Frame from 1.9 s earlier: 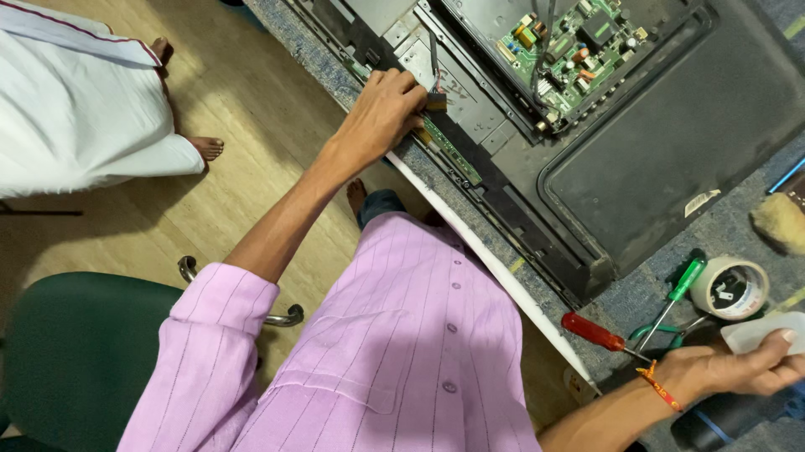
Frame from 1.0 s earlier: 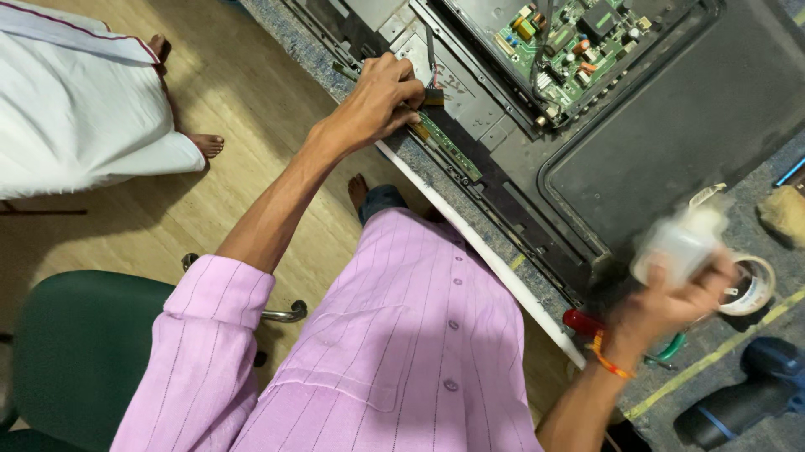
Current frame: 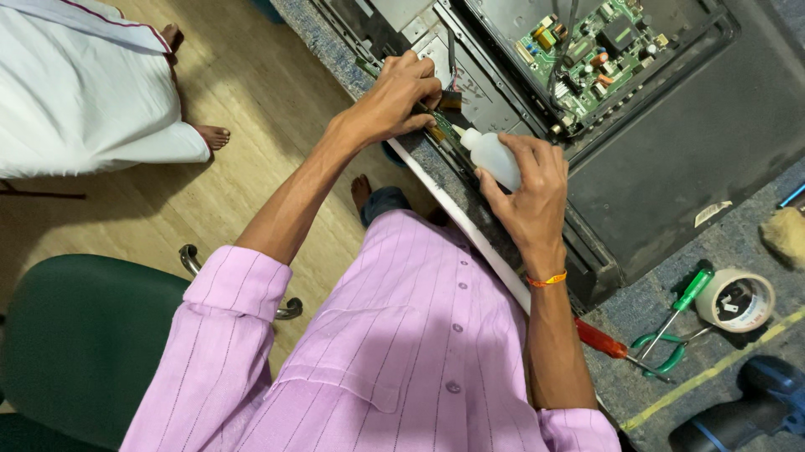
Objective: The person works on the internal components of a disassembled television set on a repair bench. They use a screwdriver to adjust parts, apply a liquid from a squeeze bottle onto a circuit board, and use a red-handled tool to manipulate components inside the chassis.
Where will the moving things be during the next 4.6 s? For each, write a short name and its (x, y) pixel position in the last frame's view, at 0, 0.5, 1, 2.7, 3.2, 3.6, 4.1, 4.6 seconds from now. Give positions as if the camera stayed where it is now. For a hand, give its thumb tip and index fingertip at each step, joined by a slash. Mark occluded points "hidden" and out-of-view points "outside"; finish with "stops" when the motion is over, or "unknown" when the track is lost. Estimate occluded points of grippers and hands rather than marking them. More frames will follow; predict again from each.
translucent white squeeze bottle: (494, 158) (495, 159) (494, 160) (766, 394) (795, 385) outside outside outside
long narrow green circuit board: (438, 122) (438, 121) (437, 120) (409, 135) stops
left hand: (434, 128)/(428, 106) (432, 125)/(427, 106) (432, 129)/(427, 108) (379, 122)/(374, 109) (424, 180)/(416, 178) (430, 194)/(429, 191) (421, 193)/(424, 187) (428, 193)/(433, 185)
right hand: (481, 173)/(503, 139) (482, 175)/(503, 142) (480, 174)/(501, 142) (794, 403)/(790, 422) unknown

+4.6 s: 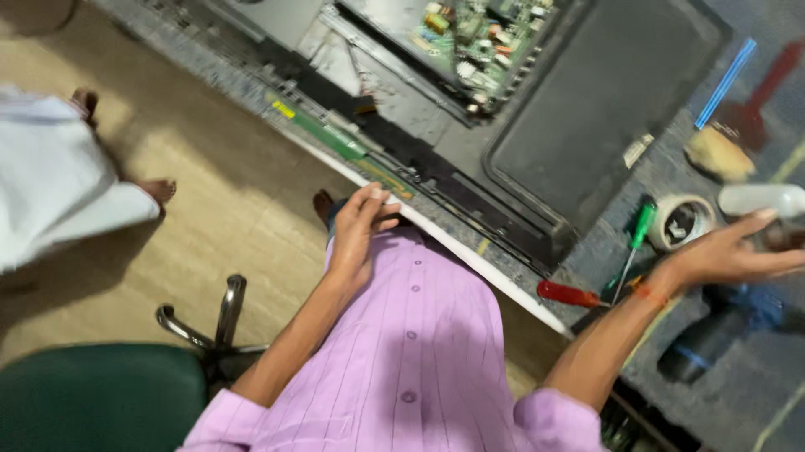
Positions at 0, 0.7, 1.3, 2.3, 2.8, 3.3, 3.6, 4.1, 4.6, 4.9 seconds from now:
long narrow green circuit board: (338, 144) (336, 137) (332, 135) (333, 138) (329, 136) (326, 135) (327, 133) (317, 127) (317, 122) (311, 118)
left hand: (376, 195)/(381, 185) (375, 186)/(386, 178) (380, 175)/(382, 174) (383, 174)/(384, 179) (380, 175)/(381, 181) (382, 175)/(382, 181) (377, 173)/(380, 176) (378, 165)/(383, 173) (370, 163)/(374, 169) (369, 162)/(374, 169)

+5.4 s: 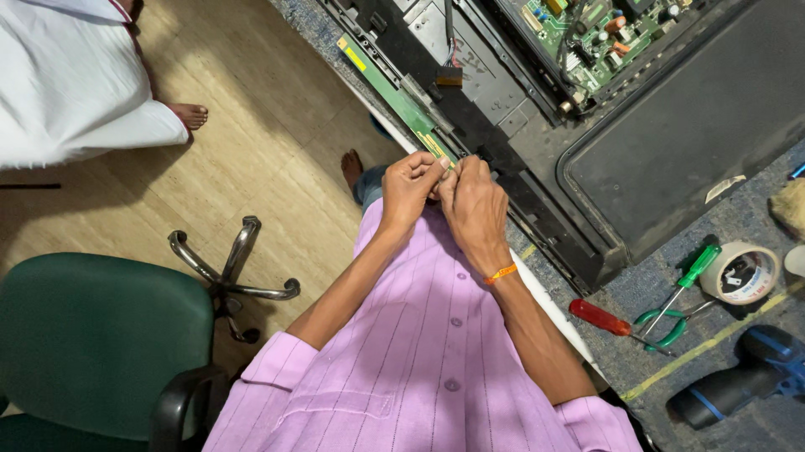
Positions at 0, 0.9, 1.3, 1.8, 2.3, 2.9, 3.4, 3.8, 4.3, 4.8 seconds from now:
long narrow green circuit board: (399, 104) (400, 104) (403, 105) (401, 109) (404, 108) (405, 112) (408, 125) stops
disassembled black television: (594, 88) (594, 88) (594, 88) (594, 88) (594, 88) (594, 88) (594, 88) (538, 16) (532, 44) (512, 24)
left hand: (445, 160)/(446, 168) (446, 161)/(445, 174) (445, 161)/(446, 170) (446, 163)/(446, 175) (446, 161)/(447, 171) (442, 162)/(444, 175) (383, 131)/(391, 147) outside outside outside
right hand: (449, 173)/(462, 173) (452, 182)/(459, 169) (454, 188)/(464, 177) (453, 182)/(459, 176) (452, 187)/(465, 169) (471, 183)/(474, 172) (635, 239)/(648, 239) (616, 256)/(641, 262) (632, 258)/(646, 279) (624, 263)/(637, 282)

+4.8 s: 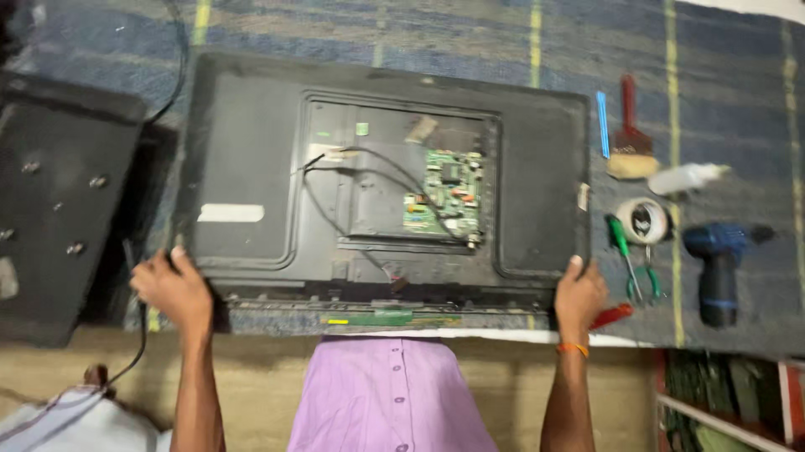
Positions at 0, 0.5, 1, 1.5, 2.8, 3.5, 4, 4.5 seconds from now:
disassembled black television: (384, 195) (370, 198) (344, 191) (402, 189) stops
red-handled screwdriver: (616, 314) (616, 314) (616, 314) (607, 318) (683, 198) (683, 179) (677, 172) (692, 183)
left hand: (180, 250)/(165, 253) (170, 260)/(156, 255) (162, 264)/(166, 268) (384, 255)/(386, 245) (545, 277)/(544, 270) (589, 199)/(590, 188) (580, 197)/(580, 192) (600, 199)/(608, 183)
right hand: (576, 259)/(595, 260) (566, 264)/(587, 263) (630, 283)/(638, 274) (600, 328)/(597, 303) (631, 194)/(690, 173) (630, 176)/(649, 172) (626, 180)/(649, 165) (645, 186)/(650, 166)

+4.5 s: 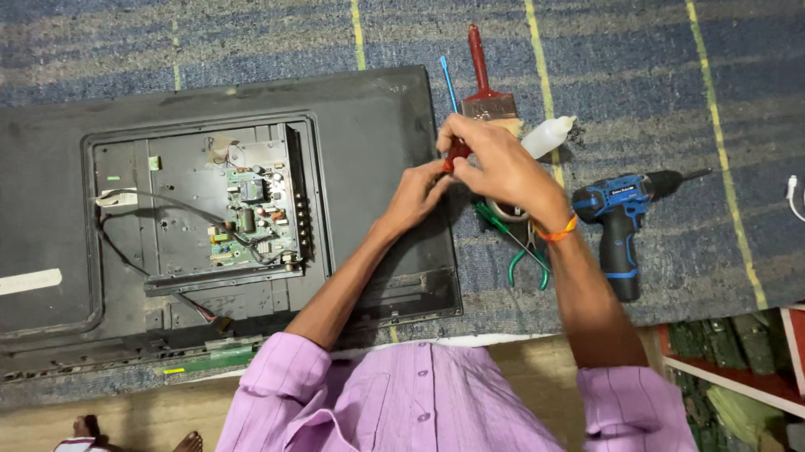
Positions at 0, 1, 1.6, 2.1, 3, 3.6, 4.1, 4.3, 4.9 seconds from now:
red-handled screwdriver: (454, 157) (463, 142) (506, 126) (481, 95) (431, 90) (431, 75) (432, 74) (433, 76) (444, 44)
left hand: (452, 179)/(455, 159) (457, 179)/(450, 163) (443, 179)/(442, 154) (442, 189)/(443, 179) (376, 124)/(391, 135) (433, 121)/(428, 97) (449, 98)/(449, 90) (452, 102)/(438, 93) (421, 92)/(412, 111)
right hand: (446, 163)/(446, 139) (445, 147)/(451, 109) (498, 136)/(532, 91) (482, 101)/(525, 56) (430, 82)/(449, 72) (438, 94)/(432, 70) (426, 84)/(438, 44) (431, 70)/(443, 46) (442, 68)/(446, 23)

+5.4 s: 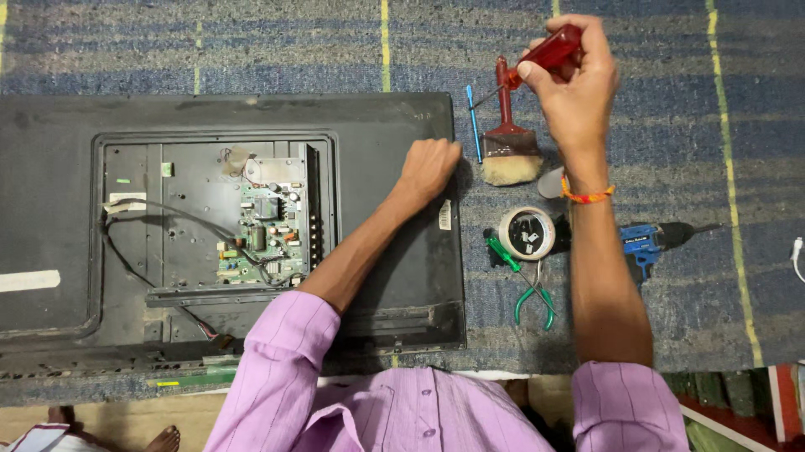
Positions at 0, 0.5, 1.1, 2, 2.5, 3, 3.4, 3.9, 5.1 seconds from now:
red-handled screwdriver: (528, 65) (495, 58) (495, 63) (477, 56) (465, 61) (464, 59) (476, 59) (466, 58) (474, 45)
left hand: (454, 152)/(452, 152) (461, 146)/(457, 145) (455, 160)/(453, 158) (458, 156)/(453, 155) (457, 154)/(453, 152) (460, 152)/(457, 148) (464, 147)/(456, 151) (402, 131)/(402, 141) (405, 181)/(421, 160)
right hand: (523, 65)/(552, 24) (490, 53)/(511, 17) (490, 62)/(510, 21) (470, 34)/(493, 25) (465, 51)/(476, 40) (457, 37)/(467, 27) (467, 37)/(492, 20) (465, 42)/(482, 40) (455, 62)/(463, 48)

